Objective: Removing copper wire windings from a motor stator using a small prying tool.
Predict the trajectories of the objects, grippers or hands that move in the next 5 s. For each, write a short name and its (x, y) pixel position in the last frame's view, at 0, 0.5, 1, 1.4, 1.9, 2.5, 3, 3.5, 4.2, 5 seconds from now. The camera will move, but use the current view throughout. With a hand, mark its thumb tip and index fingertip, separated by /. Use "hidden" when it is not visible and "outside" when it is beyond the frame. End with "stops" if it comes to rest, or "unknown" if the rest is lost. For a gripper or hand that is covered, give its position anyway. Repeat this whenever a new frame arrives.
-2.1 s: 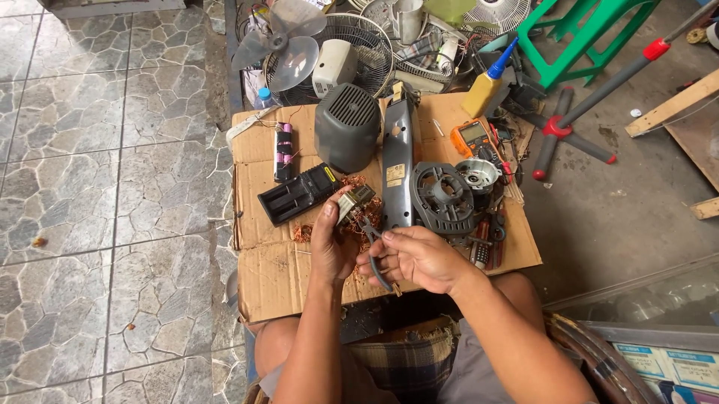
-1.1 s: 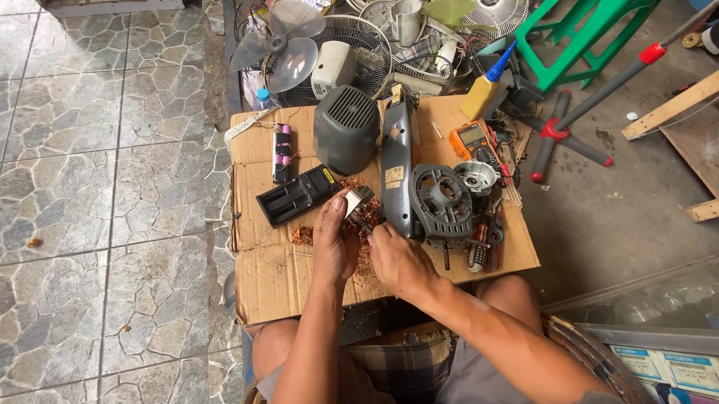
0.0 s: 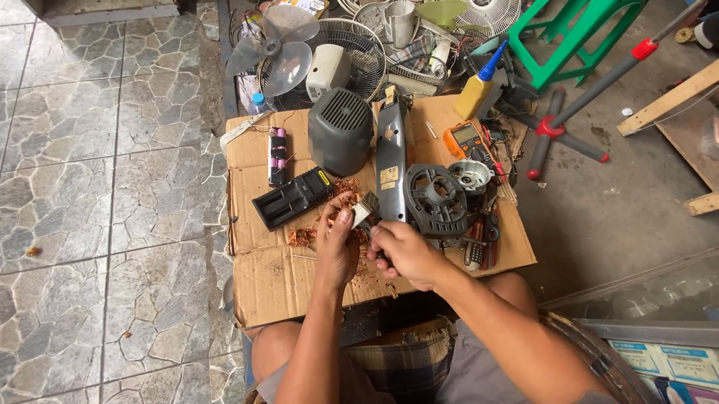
metal motor stator with copper windings: (362, 211) (362, 209) (321, 197) (328, 213) (341, 224) (342, 216) (331, 219) (356, 211) (356, 203) (371, 223)
small grey-handled cutting pliers: (376, 244) (369, 231) (375, 242) (370, 247) (380, 250) (385, 245) (379, 238) (382, 245) (377, 242) (383, 259)
left hand: (350, 211)/(353, 190) (347, 203)/(350, 197) (304, 198)/(311, 187) (320, 218)/(315, 194) (331, 226)/(311, 202) (329, 196)/(338, 192) (330, 186)/(329, 195) (348, 204)/(353, 195) (314, 190)/(354, 189) (353, 200)/(360, 189)
right hand: (373, 226)/(371, 244) (373, 241)/(379, 241) (381, 248)/(380, 269) (378, 234)/(361, 244) (388, 259)/(373, 258) (395, 252)/(375, 254) (391, 241)/(375, 250) (393, 232)/(374, 246) (392, 236)/(373, 249) (394, 235)/(369, 250)

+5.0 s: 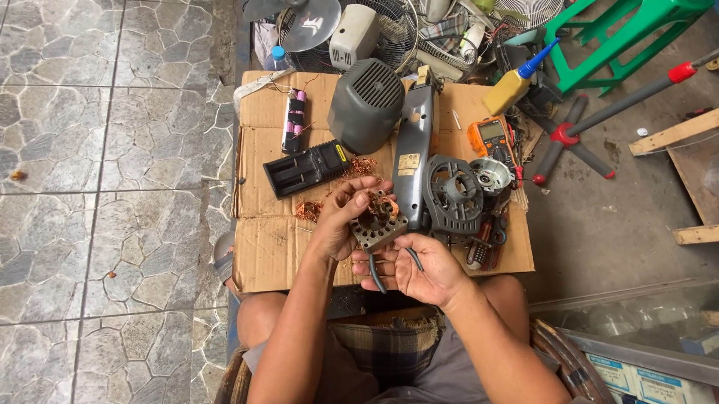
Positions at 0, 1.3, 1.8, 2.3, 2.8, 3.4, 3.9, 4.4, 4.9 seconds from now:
metal motor stator with copper windings: (377, 220) (379, 198) (383, 199) (382, 198) (370, 198) (360, 186) (373, 190) stops
small grey-handled cutting pliers: (383, 256) (381, 230) (384, 234) (386, 228) (384, 232) (377, 241) (376, 228) stops
left hand: (364, 195)/(371, 182) (361, 203)/(362, 176) (367, 204)/(360, 181) (374, 202)/(363, 185) (356, 195)/(373, 184) (347, 183)/(349, 176) (357, 194)/(354, 177) stops
right hand: (399, 233)/(371, 245) (396, 221)/(369, 226) (387, 226)/(379, 239) (386, 230)/(384, 246) (400, 229)/(400, 244) (389, 241)/(376, 254) (391, 222)/(371, 234) stops

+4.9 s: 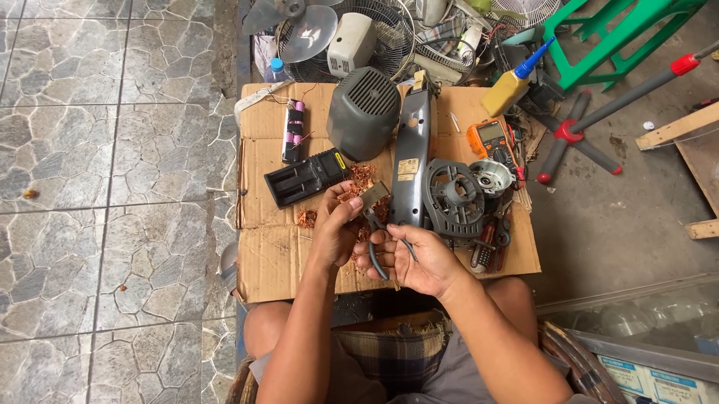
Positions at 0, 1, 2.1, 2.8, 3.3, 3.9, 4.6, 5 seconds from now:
metal motor stator with copper windings: (373, 198) (374, 200) (357, 194) (366, 195) (369, 196) (363, 194) (360, 194) (367, 195)
right hand: (394, 224)/(374, 235) (386, 223)/(380, 237) (385, 247)/(381, 261) (386, 230)/(369, 242) (384, 223)/(370, 233) (377, 227)/(374, 242) (378, 234)/(373, 256) (380, 230)/(370, 245)

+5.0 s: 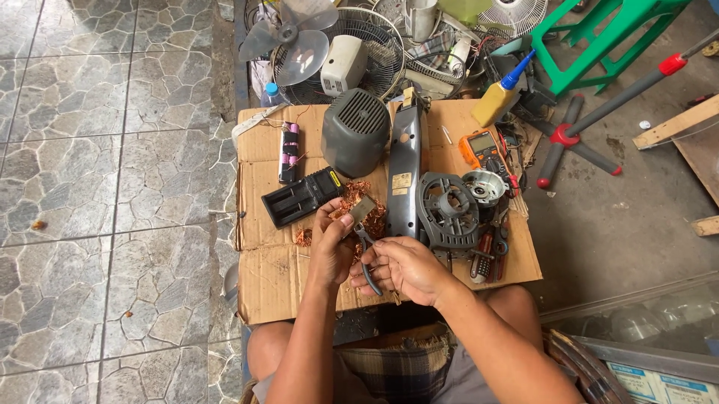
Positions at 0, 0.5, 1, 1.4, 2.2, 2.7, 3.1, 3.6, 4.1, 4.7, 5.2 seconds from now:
metal motor stator with copper windings: (361, 210) (366, 213) (355, 209) (353, 213) (358, 220) (365, 222) (360, 217) (361, 215) (370, 221) (357, 217) (363, 221)
small grey-handled cutting pliers: (368, 247) (377, 250) (378, 249) (381, 252) (384, 251) (387, 255) (384, 250) (380, 250) (384, 252) (372, 241) (380, 238)
left hand: (347, 219)/(340, 202) (354, 223)/(343, 201) (342, 214)/(339, 198) (340, 219)/(340, 194) (345, 231)/(342, 196) (360, 236)/(352, 196) (352, 233)/(347, 194) (349, 224)/(349, 198) (366, 234)/(356, 196) (343, 228)/(350, 198) (365, 229)/(341, 204)
right hand: (375, 243)/(365, 259) (377, 239)/(376, 255) (379, 254)/(378, 270) (395, 264)/(380, 264) (405, 255)/(383, 257) (403, 251)/(385, 258) (394, 242)/(386, 250) (381, 255)/(382, 265) (389, 251)/(383, 265) (375, 244)/(376, 262) (376, 250)/(380, 257)

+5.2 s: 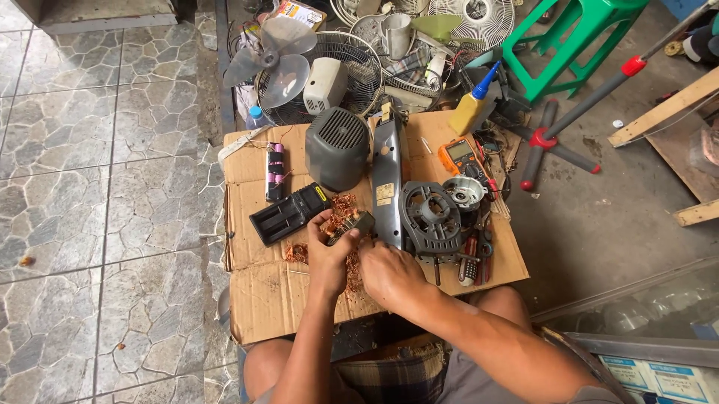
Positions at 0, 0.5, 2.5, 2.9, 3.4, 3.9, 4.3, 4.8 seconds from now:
small grey-handled cutting pliers: (371, 242) (371, 253) (371, 239) (369, 257) (371, 258) (365, 244) (359, 252) (370, 262)
left hand: (355, 233)/(331, 212) (344, 228)/(343, 212) (358, 230)/(345, 215) (348, 229)/(344, 211) (347, 231)/(346, 208) (352, 232)/(341, 214) (332, 225)/(344, 209) (353, 238)/(347, 206)
right hand: (367, 255)/(372, 262) (370, 241)/(376, 255) (376, 249)/(377, 246) (367, 239)/(366, 257) (372, 242)/(365, 254) (366, 247)/(365, 251) (360, 247)/(357, 255) (369, 245)/(363, 259)

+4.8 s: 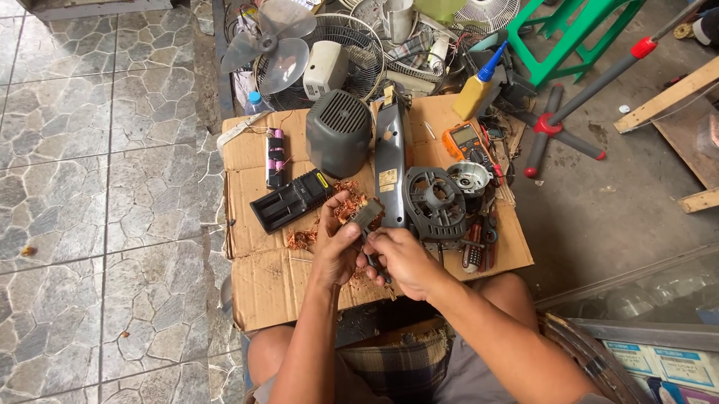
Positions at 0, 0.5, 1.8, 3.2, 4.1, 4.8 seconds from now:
small grey-handled cutting pliers: (372, 251) hidden (375, 268) (369, 229) (375, 248) (370, 236)
left hand: (354, 227)/(348, 196) (361, 229)/(343, 198) (379, 251)/(352, 196) (349, 217)/(350, 205) (355, 214)/(351, 206) (357, 218)/(346, 208)

